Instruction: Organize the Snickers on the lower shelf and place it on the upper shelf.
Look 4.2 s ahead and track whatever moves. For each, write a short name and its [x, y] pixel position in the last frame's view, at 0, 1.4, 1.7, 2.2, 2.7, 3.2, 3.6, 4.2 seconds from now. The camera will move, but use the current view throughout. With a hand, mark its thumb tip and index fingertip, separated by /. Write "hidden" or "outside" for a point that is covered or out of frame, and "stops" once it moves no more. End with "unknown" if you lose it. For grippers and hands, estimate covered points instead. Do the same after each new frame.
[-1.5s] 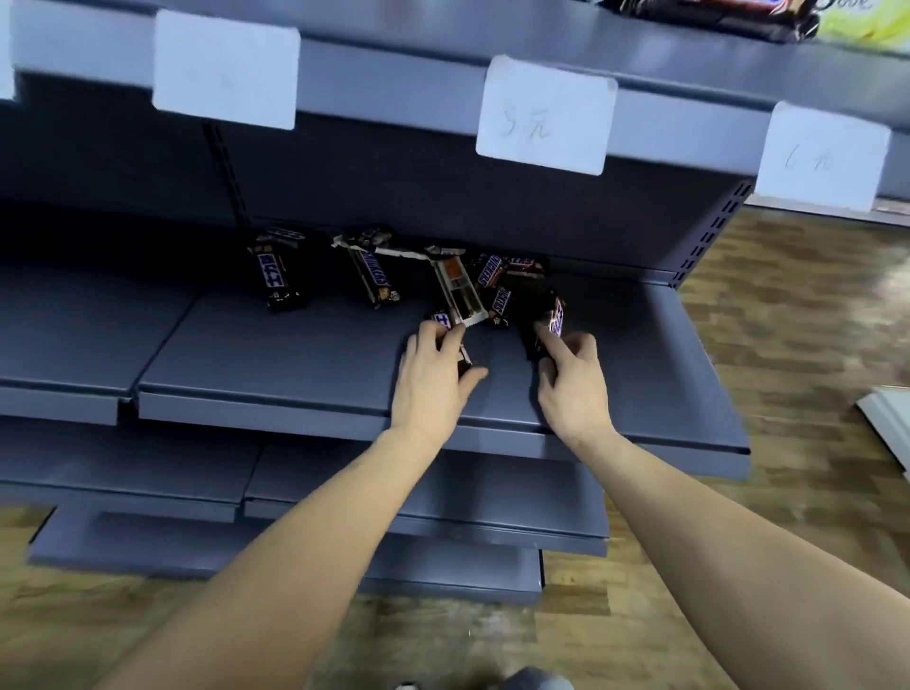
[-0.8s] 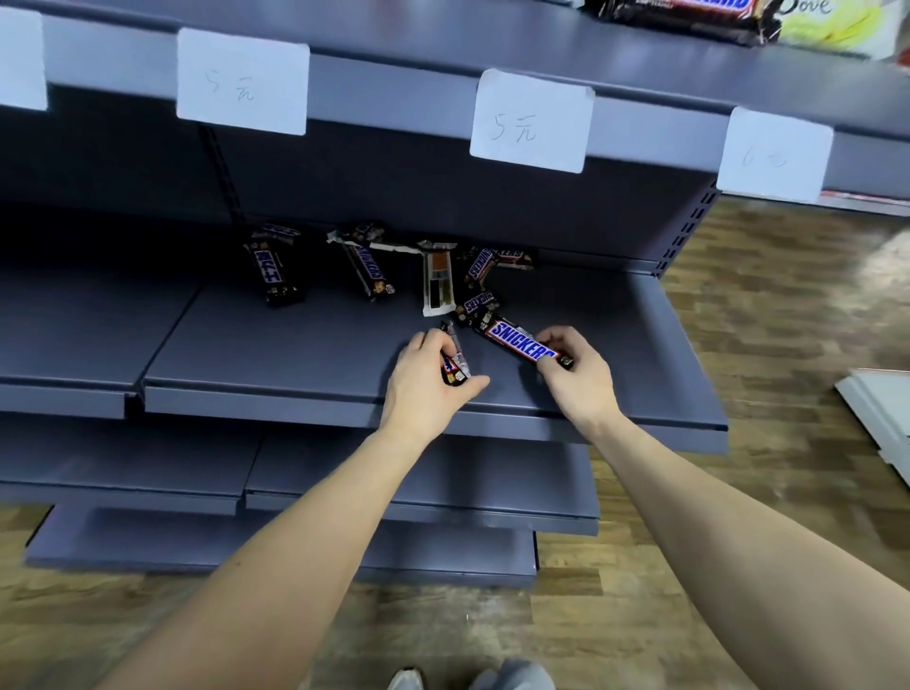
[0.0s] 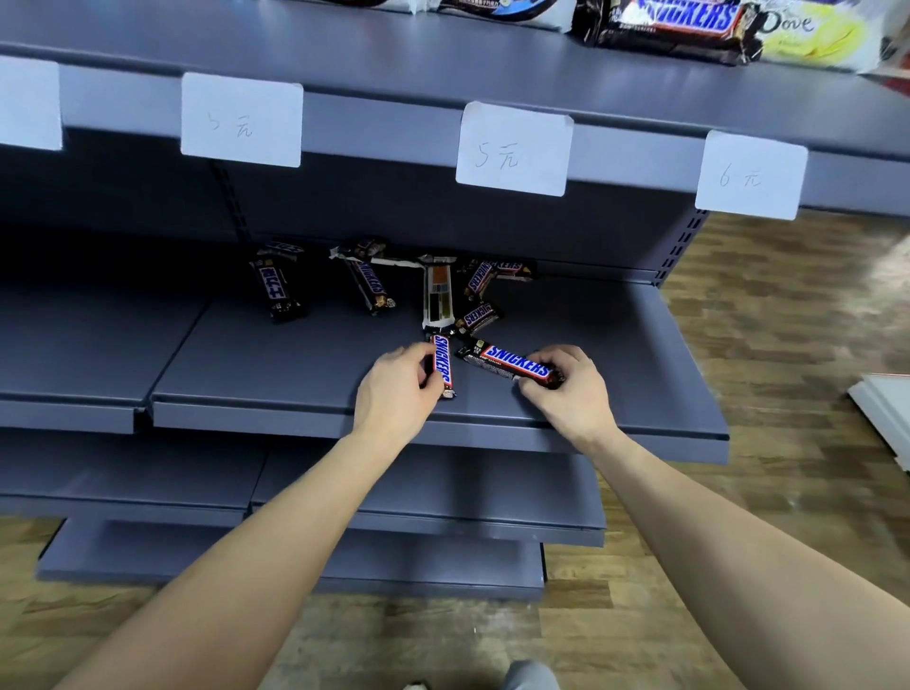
Snickers bar: [442, 364] [478, 470] [551, 517] [711, 188] [687, 15] [629, 38] [614, 27] outside
Snickers bar: [513, 363] [537, 419] [644, 413] [789, 152] [747, 83] [669, 52] [657, 45] [690, 45]
left hand: [436, 368]/[437, 347] [441, 489]/[454, 449] [486, 566]/[511, 507] [618, 245]/[672, 103] [612, 41]/outside [601, 39]/outside [578, 22]/outside outside
right hand: [524, 382]/[524, 364] [553, 460]/[558, 425] [695, 498]/[703, 441] outside [815, 79]/[807, 27] [717, 49]/[721, 16] [707, 45]/[712, 0] outside

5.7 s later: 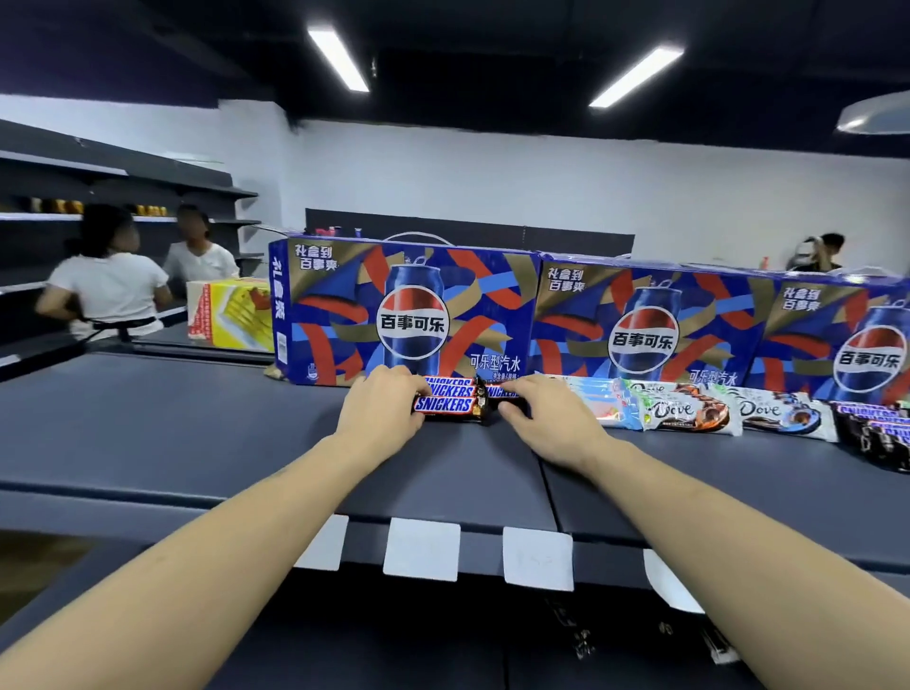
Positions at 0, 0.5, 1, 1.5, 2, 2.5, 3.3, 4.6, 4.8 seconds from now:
Snickers bar: [564, 613] [564, 613] [564, 613] [564, 613] [564, 613] [564, 613] [578, 650] outside outside
Snickers bar: [645, 610] [645, 610] [645, 610] [645, 610] [645, 610] [645, 610] [662, 646] outside outside
left hand: [422, 406]/[429, 384] [414, 403]/[420, 375] [533, 474]/[518, 435] outside outside outside outside/[603, 680] outside outside
right hand: [503, 403]/[503, 387] [505, 402]/[508, 387] [600, 482]/[595, 432] outside outside outside [673, 681]/[683, 648] outside/[702, 688] outside

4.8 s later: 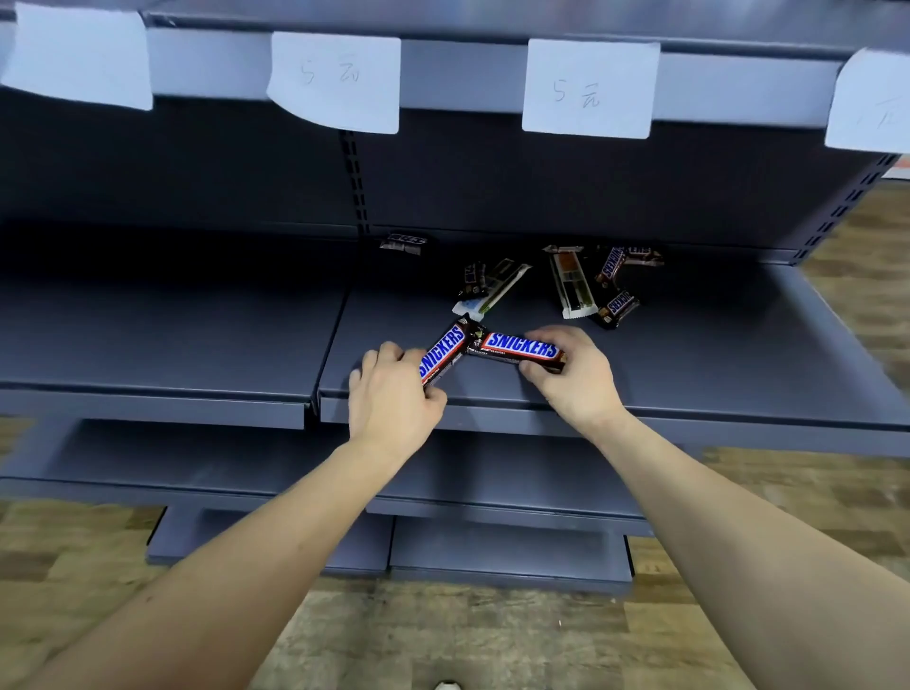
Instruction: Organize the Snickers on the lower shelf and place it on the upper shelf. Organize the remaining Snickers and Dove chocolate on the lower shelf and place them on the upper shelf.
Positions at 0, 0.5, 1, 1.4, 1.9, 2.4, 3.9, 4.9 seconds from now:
Snickers bar: [441, 354] [451, 389] [607, 509] outside outside outside outside outside
Snickers bar: [518, 347] [558, 386] [788, 378] outside outside outside hidden hidden
left hand: [429, 382]/[423, 353] [428, 406]/[423, 375] [527, 510]/[547, 446] outside outside outside outside [797, 660]/[741, 513]
right hand: [524, 366]/[525, 336] [563, 400]/[562, 366] [767, 411]/[761, 329] outside outside outside outside [802, 553]/[782, 459]

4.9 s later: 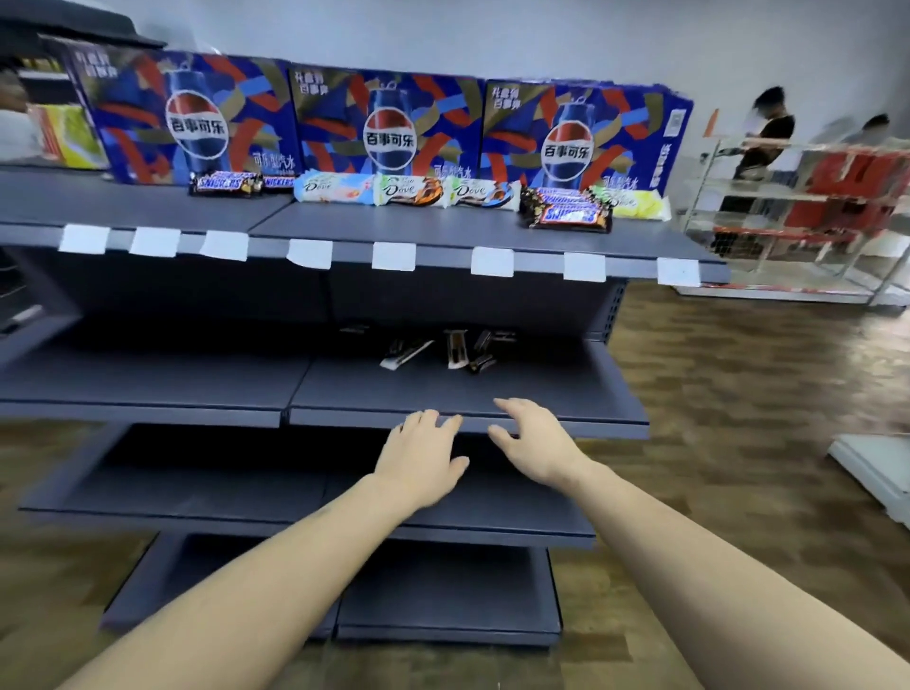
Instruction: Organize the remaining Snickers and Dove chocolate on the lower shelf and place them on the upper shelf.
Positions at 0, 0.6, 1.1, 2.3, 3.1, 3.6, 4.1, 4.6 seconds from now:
white and blue Dove bar: [407, 354] [407, 354] [413, 359] [402, 386] [409, 385] [415, 401] [447, 408] [437, 325]
mini Snickers bar: [482, 363] [482, 363] [464, 379] [451, 385] [458, 393] [466, 401] [500, 387] [509, 301]
left hand: [470, 450]/[460, 405] [415, 395]/[407, 371] [410, 378]/[408, 365] [381, 398]/[389, 382] [404, 400]/[391, 377] [393, 411]/[398, 382] [415, 419]/[431, 386] [389, 339]/[417, 295]
right hand: [491, 425]/[497, 397] [450, 384]/[461, 359] [452, 374]/[460, 361] [446, 389]/[452, 369] [460, 400]/[462, 380] [463, 408]/[466, 397] [501, 397]/[502, 383] [516, 316]/[515, 290]

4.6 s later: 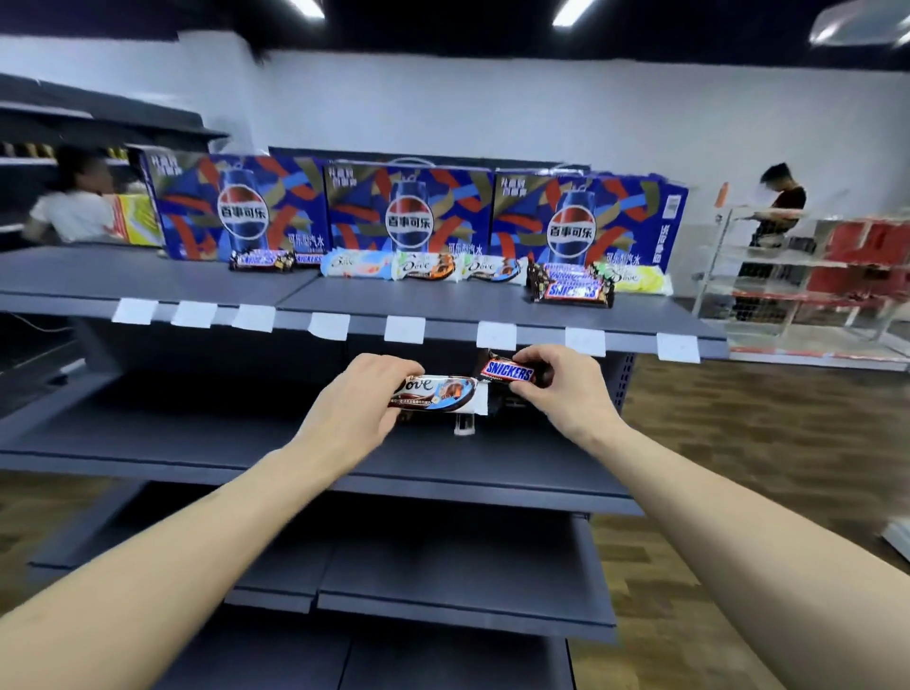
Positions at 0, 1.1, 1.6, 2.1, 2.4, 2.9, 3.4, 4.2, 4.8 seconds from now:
white and blue Dove bar: [438, 394] [426, 282] [490, 277] [501, 269] stops
mini Snickers bar: [509, 371] [499, 273] [520, 260] [520, 242] [506, 243] [479, 263] [399, 278] [302, 265] [307, 261]
left hand: [392, 407]/[420, 366] [400, 289]/[413, 268] [464, 280]/[479, 277] [475, 272]/[490, 271] [481, 271]/[481, 263] [445, 280]/[440, 269] [344, 286]/[335, 280] [249, 260]/[248, 256] [264, 251]/[267, 238]
right hand: [515, 386]/[514, 361] [499, 280]/[501, 263] [523, 266]/[525, 251] [522, 248]/[526, 233] [507, 248]/[511, 235] [477, 271]/[483, 256] [393, 283]/[399, 271] [296, 267]/[300, 256] [303, 262]/[303, 251]

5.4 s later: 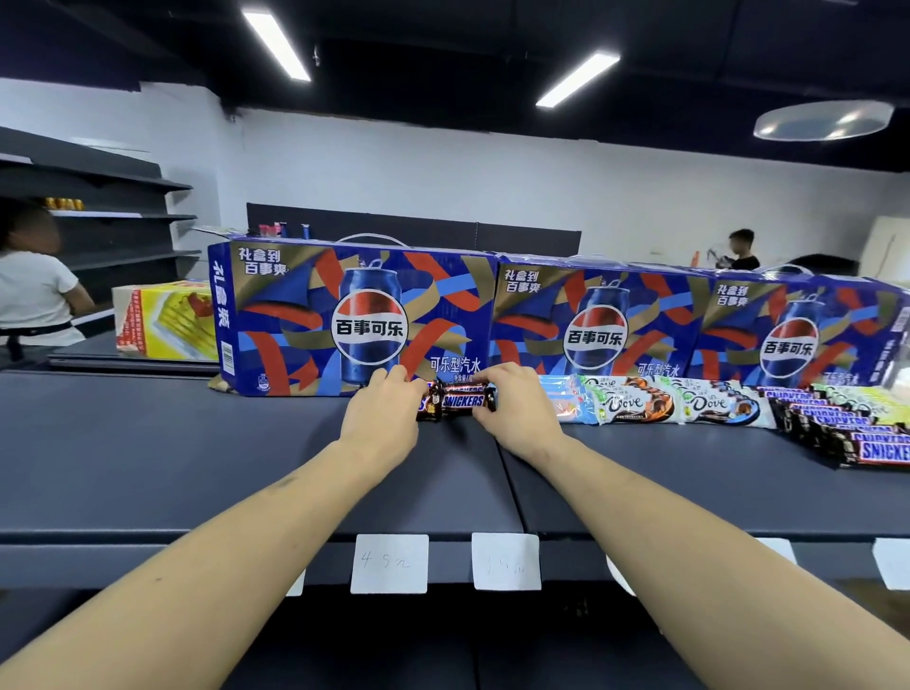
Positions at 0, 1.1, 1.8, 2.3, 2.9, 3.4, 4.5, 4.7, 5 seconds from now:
mini Snickers bar: [585, 602] [585, 602] [585, 602] [585, 602] [623, 659] [630, 664] outside outside outside
white and orange Dove bar: [681, 608] [681, 608] [681, 608] [681, 608] [662, 653] [671, 673] [671, 667] [679, 674] outside
left hand: [409, 412]/[420, 387] outside/[666, 635] outside [629, 663]/[604, 621] [617, 670]/[611, 655] outside/[621, 656] outside outside outside
right hand: [479, 404]/[476, 379] outside/[703, 634] outside/[688, 680] [649, 654]/[644, 618] [705, 667]/[683, 651] outside/[677, 664] outside/[681, 662] outside/[694, 674] outside

